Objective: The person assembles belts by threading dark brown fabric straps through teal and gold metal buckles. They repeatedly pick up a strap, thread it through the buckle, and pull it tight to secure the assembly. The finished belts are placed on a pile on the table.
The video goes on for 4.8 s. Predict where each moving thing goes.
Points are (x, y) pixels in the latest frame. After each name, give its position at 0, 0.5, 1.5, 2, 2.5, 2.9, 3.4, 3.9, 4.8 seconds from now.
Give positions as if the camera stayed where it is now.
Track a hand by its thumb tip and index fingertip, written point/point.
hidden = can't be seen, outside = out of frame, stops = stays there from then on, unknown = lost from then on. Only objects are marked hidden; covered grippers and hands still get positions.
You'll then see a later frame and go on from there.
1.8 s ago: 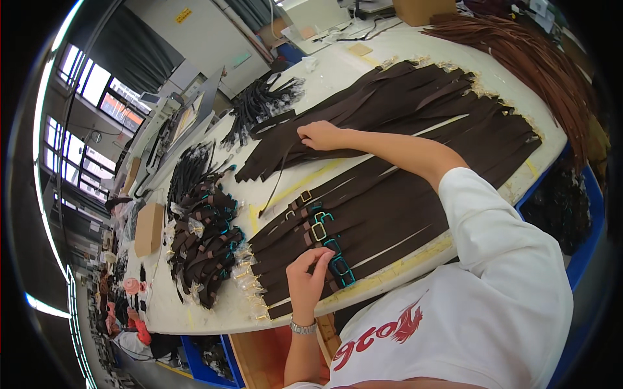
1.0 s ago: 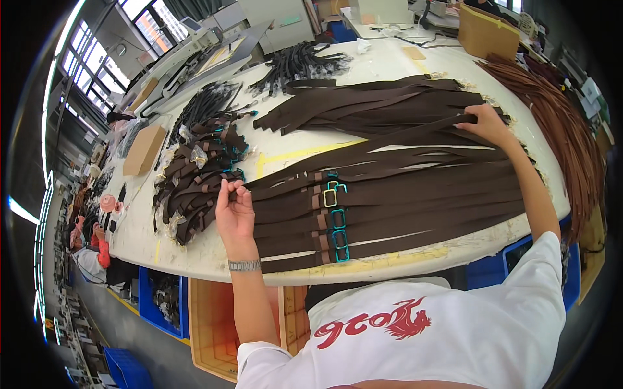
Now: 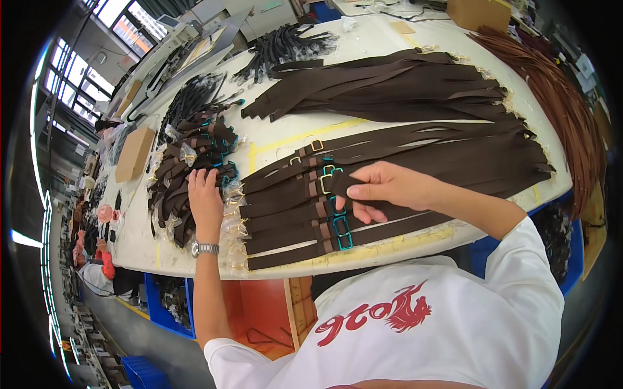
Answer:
long dark brown fabric strap: (443, 180) (432, 196) (427, 224) (438, 234) (443, 234) (443, 233) (448, 231) (447, 229) (437, 244)
short brown strap with teal buckle: (209, 177) (214, 181) (314, 267) (336, 271) (341, 266) (350, 260) (361, 255) (359, 254) (362, 280)
left hand: (217, 184)/(217, 176) (206, 184)/(211, 177) (313, 252)/(324, 254) (342, 260)/(344, 261) (344, 266)/(339, 264) (348, 264)/(345, 259) (358, 267)/(352, 237) (365, 267)/(359, 235) (365, 292)/(369, 263)
right hand: (348, 191)/(344, 211) (339, 206)/(340, 225) (334, 240)/(335, 255) (354, 248)/(358, 255) (362, 249)/(369, 258) (361, 256)/(362, 256) (373, 250)/(371, 249) (392, 225)/(374, 239) (377, 276)/(379, 292)

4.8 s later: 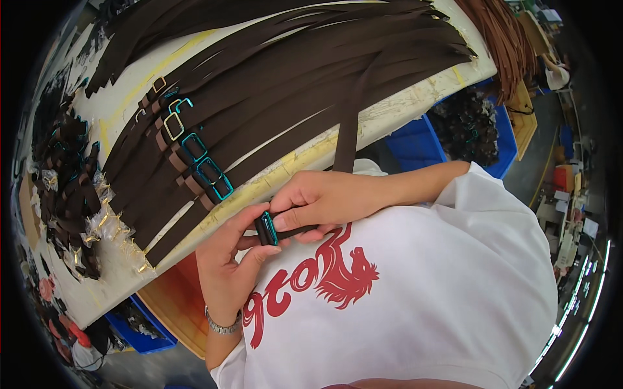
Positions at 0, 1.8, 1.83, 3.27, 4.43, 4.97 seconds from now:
long dark brown fabric strap: (345, 156) (328, 164) (327, 165) (333, 179) stops
short brown strap with teal buckle: (261, 233) (239, 261) (236, 264) (241, 258) (257, 264) (249, 259)
left hand: (273, 246)/(259, 208) (257, 268)/(234, 231) (250, 270)/(231, 233) (225, 284)/(228, 275) (246, 255)/(258, 272) (238, 254)/(255, 267)
right hand: (274, 227)/(288, 243) (261, 260)/(251, 235) (257, 265)/(253, 241) (276, 259)/(260, 253) (278, 263)/(248, 247) (277, 263)/(233, 238)

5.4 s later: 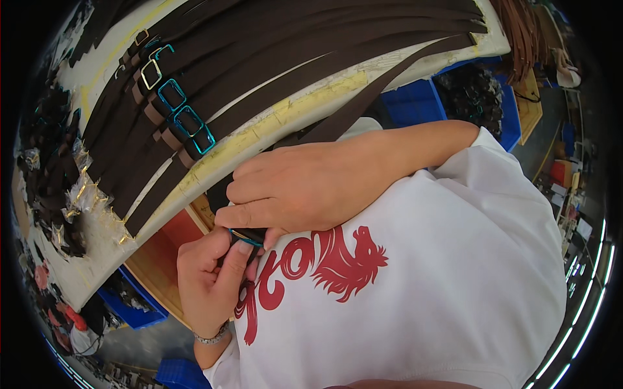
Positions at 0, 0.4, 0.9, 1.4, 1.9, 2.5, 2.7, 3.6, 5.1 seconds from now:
long dark brown fabric strap: (331, 129) (347, 126) (342, 129) (339, 130) (341, 126) (340, 130) (340, 125) (337, 142) (307, 132)
short brown strap with teal buckle: (243, 243) (232, 242) (236, 243) (245, 240) (243, 225) (249, 228) (249, 245) (236, 272) (241, 80)
left hand: (242, 240)/(248, 253) (228, 233)/(245, 248) (234, 237)/(245, 250) (242, 241)/(247, 235) (245, 224)/(248, 228) (248, 226)/(253, 214) (234, 223)/(225, 193) (178, 248)/(205, 235) (230, 150)/(236, 144)
right hand: (280, 245)/(227, 224) (271, 251)/(212, 223) (274, 251)/(220, 223) (281, 247)/(237, 215) (276, 235)/(238, 202) (279, 241)/(249, 208) (273, 251)/(247, 220) (266, 221)/(265, 193) (208, 131)/(217, 136)

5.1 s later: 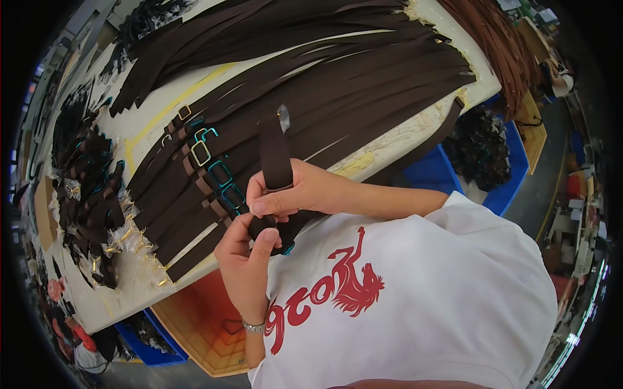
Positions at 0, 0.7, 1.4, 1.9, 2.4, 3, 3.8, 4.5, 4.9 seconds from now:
long dark brown fabric strap: (326, 209) (340, 206) (333, 210) (356, 192) (343, 198) (355, 191) (360, 194) (360, 197) (323, 239)
short brown strap with teal buckle: (276, 170) (279, 169) (276, 169) (270, 174) (267, 178) (269, 237) (273, 286) (295, 275) (286, 280)
left hand: (270, 222)/(273, 218) (263, 211)/(274, 212) (269, 214)/(269, 212) (267, 206)/(264, 188) (257, 209)/(256, 209) (244, 255)/(242, 240) (241, 293)/(246, 285) (299, 288)/(283, 272) (278, 294)/(281, 283)
right hand: (254, 208)/(259, 211) (263, 215)/(261, 217) (256, 192)/(256, 198) (257, 176)/(261, 208) (253, 194)/(247, 218) (255, 257)/(278, 265) (306, 289)/(297, 269) (320, 284)/(329, 268) (304, 272)/(311, 268)

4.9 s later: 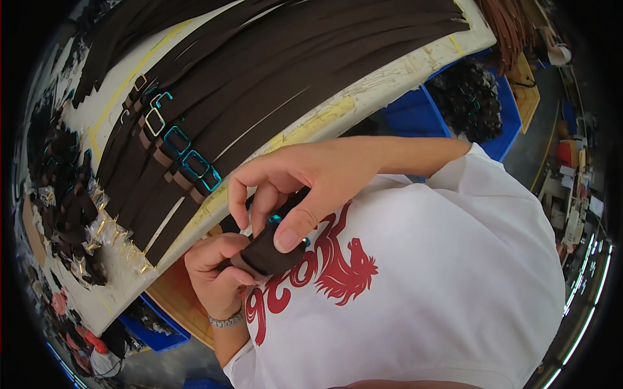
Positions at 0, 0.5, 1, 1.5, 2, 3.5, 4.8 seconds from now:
long dark brown fabric strap: (297, 204) (284, 225) (313, 262) (340, 198) (346, 129) (314, 97) (314, 97)
short brown strap with teal buckle: (255, 261) (260, 271) (258, 292) (248, 268) (133, 242) (176, 216) (176, 216)
long dark brown fabric strap: hidden hidden hidden hidden hidden outside (301, 6)
left hand: (249, 278)/(256, 258) (292, 288)/(254, 236) (286, 305)/(258, 271) (240, 279)/(217, 272) (91, 242)/(93, 267) (178, 204)/(178, 199) (106, 137)/(144, 107)
right hand: (273, 250)/(283, 243) (272, 261)/(299, 262) (335, 257)/(352, 255) (359, 195)/(376, 191) (486, 60)/(491, 77) outside outside

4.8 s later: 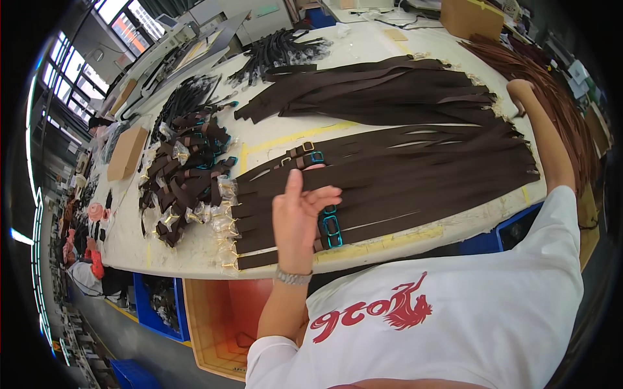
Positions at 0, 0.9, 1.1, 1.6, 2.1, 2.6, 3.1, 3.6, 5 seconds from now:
long dark brown fabric strap: (423, 151) (443, 190) (442, 190) (435, 216) (430, 218) (456, 225) (447, 227) (454, 232) (426, 238)
short brown strap with gold buckle: hidden (161, 199) (146, 181) (280, 286) (271, 245) (276, 234) (324, 230) (321, 233) (326, 259)
left hand: (290, 170)/(319, 171) (164, 199)/(167, 191) (132, 181)/(128, 175) (254, 241)/(266, 227) (214, 187)/(226, 177) (226, 209)/(231, 201) (307, 228)/(316, 216) (310, 232)/(316, 230) (333, 272)/(333, 242)
right hand: (522, 116)/(520, 101) (345, 214)/(355, 235) (342, 210)/(351, 231) (309, 229)/(310, 253) (306, 280)/(292, 268) (326, 259)/(333, 253) (337, 213)/(336, 241) (337, 229)/(342, 229) (340, 254)/(346, 278)

